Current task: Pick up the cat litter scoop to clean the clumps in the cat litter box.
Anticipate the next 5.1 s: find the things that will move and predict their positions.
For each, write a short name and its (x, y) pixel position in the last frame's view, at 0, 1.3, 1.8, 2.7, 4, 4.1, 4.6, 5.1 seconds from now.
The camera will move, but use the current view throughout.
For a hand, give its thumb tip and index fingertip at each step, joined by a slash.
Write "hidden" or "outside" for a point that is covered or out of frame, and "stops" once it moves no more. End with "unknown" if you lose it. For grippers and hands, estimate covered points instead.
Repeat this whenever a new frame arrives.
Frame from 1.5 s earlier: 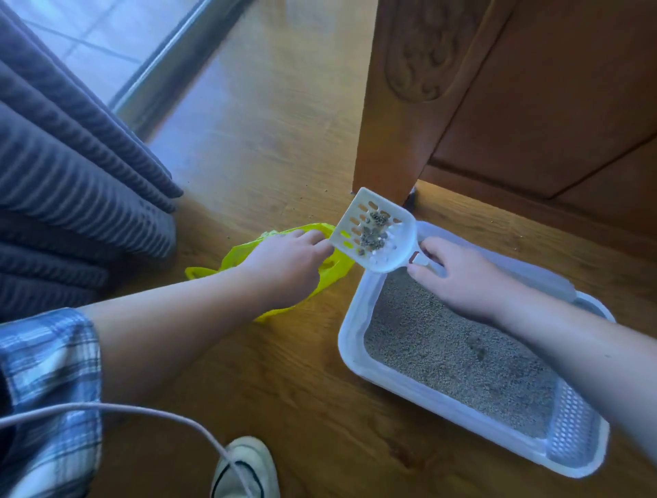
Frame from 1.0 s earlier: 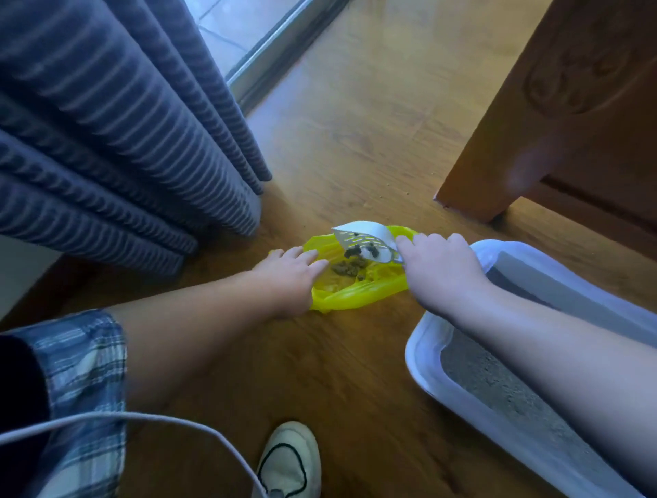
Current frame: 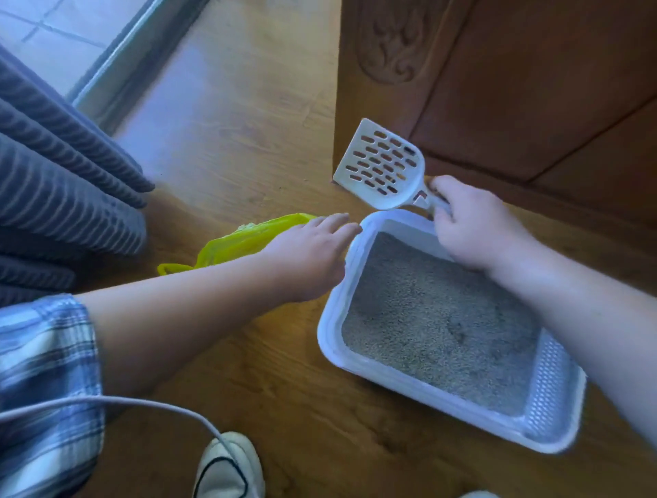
white slotted litter scoop: (393, 177) (491, 341) (473, 322) (404, 330) (419, 308) (420, 305) (419, 300) (438, 259)
left hand: (342, 258)/(358, 221) (372, 286)/(377, 263) (373, 288)/(378, 263) (361, 285)/(378, 273) (355, 282)/(367, 269) (355, 281)/(369, 264) (363, 280)/(372, 251) (364, 274)/(371, 253)
right hand: (437, 207)/(425, 198) (534, 338)/(530, 342) (505, 318)/(509, 324) (419, 333)/(418, 331) (445, 326)/(436, 317) (446, 326)/(436, 319) (444, 321)/(438, 319) (465, 286)/(458, 277)

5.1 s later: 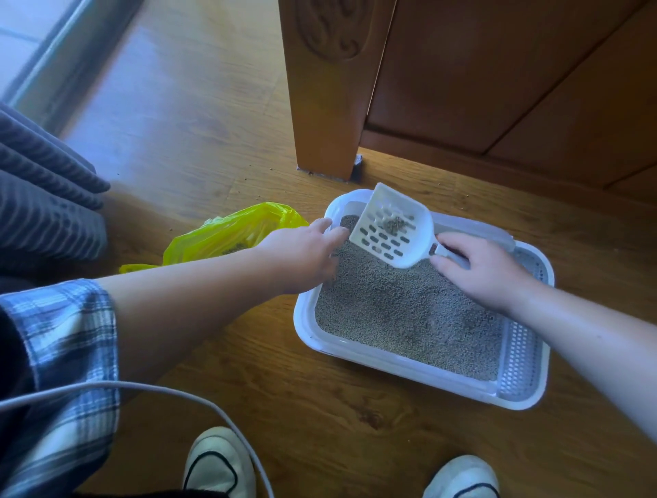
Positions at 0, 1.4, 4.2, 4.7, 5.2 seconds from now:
white slotted litter scoop: (403, 234) (234, 210) hidden hidden (469, 327)
left hand: (333, 256)/(339, 235) (186, 292)/(201, 272) (383, 358)/(377, 357) (384, 355)/(372, 355) (385, 357)/(372, 354)
right hand: (430, 258)/(424, 250) (286, 219)/(268, 210) unknown

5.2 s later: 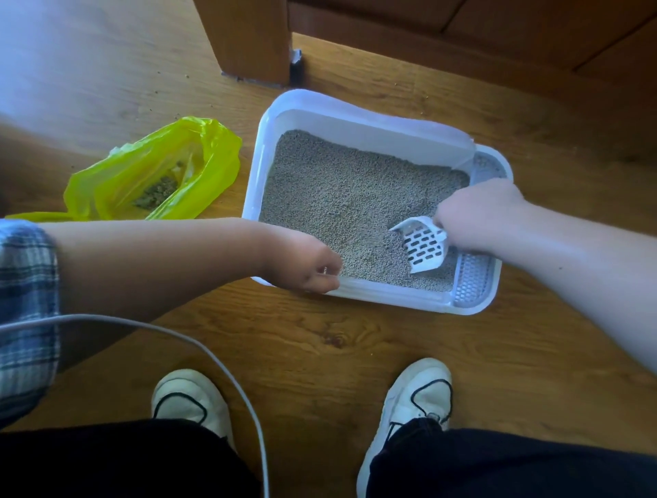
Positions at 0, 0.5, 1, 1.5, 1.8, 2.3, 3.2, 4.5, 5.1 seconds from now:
white slotted litter scoop: (426, 242) (427, 226) (403, 234) (366, 242) (323, 233) (322, 201) (348, 182) (153, 131) (333, 100)
left hand: (338, 284)/(327, 281) (338, 283)/(325, 280) (336, 285)/(324, 281) (336, 285)/(316, 286) (331, 282)/(322, 281) (336, 282)/(324, 276) (338, 272)/(338, 258) (180, 245)/(203, 227) (345, 171)/(333, 173)
right hand: (468, 219)/(465, 229) (459, 208)/(461, 211) (430, 204)/(405, 218) (381, 243)/(364, 239) (336, 245)/(343, 248) (350, 223)/(343, 223) (372, 201)/(365, 192) (227, 134)/(188, 110) (333, 151)/(322, 142)

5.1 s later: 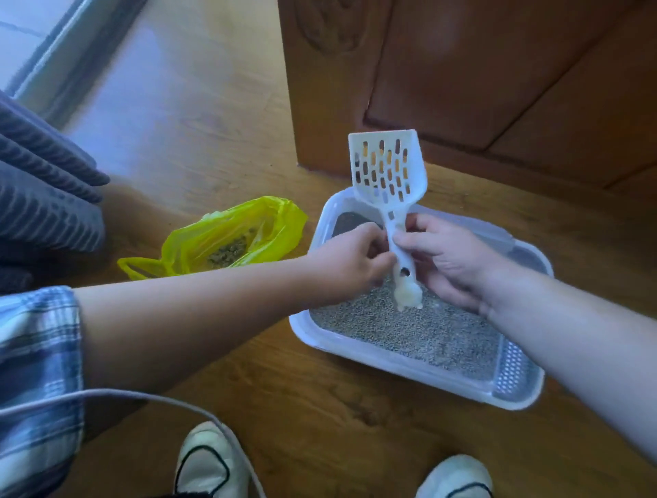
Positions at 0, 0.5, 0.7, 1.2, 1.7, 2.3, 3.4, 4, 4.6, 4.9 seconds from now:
white slotted litter scoop: (393, 200) (477, 217) (473, 248) (470, 290) (514, 279) (505, 291) (508, 327) (507, 326) (459, 294) (460, 282)
left hand: (398, 254)/(387, 255) (392, 267)/(395, 263) (381, 276)/(381, 264) (386, 288)/(390, 277) (425, 269)/(429, 279) (432, 291)/(453, 279) (423, 313)/(431, 316) (429, 309)/(456, 303) (388, 290)/(413, 272) (390, 289)/(405, 269)
right hand: (389, 238)/(381, 230) (462, 263)/(450, 257) (529, 275)/(506, 267) (502, 319)/(519, 281) (521, 319)/(520, 278) (525, 325)/(520, 280) (516, 323)/(514, 284) (525, 320)/(517, 281) (509, 320)/(514, 283) (527, 310)/(499, 302)

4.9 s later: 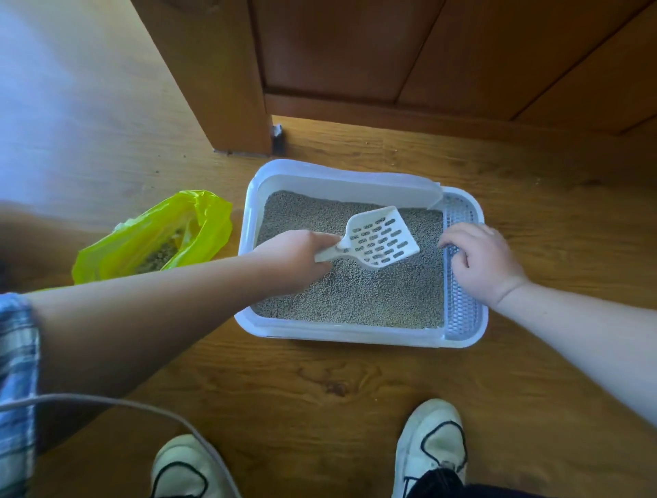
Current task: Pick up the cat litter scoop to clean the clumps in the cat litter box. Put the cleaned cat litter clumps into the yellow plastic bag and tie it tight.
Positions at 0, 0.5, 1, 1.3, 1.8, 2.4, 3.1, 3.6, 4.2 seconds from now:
white slotted litter scoop: (370, 241) (344, 247) (364, 259) (357, 246) (341, 249) (301, 265) stops
yellow plastic bag: (156, 238) (156, 238) (156, 238) (156, 238) (156, 238) (156, 238) (166, 264) (139, 228) (147, 214)
left hand: (329, 261)/(342, 238) (350, 263)/(334, 277) (330, 266)/(336, 267) (285, 232)/(303, 236) (206, 256)/(231, 259) (84, 273)/(110, 262) (55, 287)/(52, 293) outside outside
right hand: (461, 252)/(437, 250) (349, 250)/(337, 280) (368, 271)/(359, 288) (370, 263)/(377, 273) (364, 258)/(366, 264) (200, 212)/(177, 214) (219, 222)/(213, 214) (156, 158)/(133, 126) (207, 128)/(194, 128)

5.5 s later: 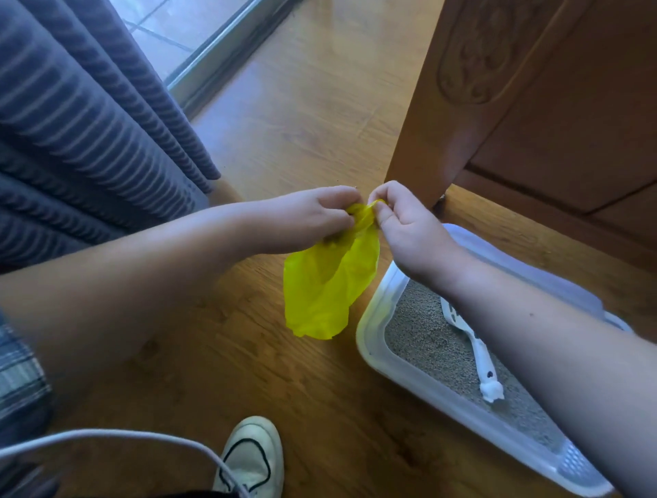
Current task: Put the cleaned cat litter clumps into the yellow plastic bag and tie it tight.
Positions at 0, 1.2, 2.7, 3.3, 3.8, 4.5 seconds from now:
yellow plastic bag: (328, 271) (344, 206) (383, 220) (359, 192) (433, 202) (469, 188)
left hand: (355, 225)/(362, 228) (349, 150)/(373, 149) (354, 142)/(379, 157) (269, 93)/(287, 96) (463, 143)/(485, 135) (440, 191)/(436, 183)
right hand: (372, 204)/(366, 212) (383, 186)/(371, 123) (431, 190)/(445, 222) (457, 244)/(479, 267) (443, 183)/(434, 189) (593, 101)/(600, 117)

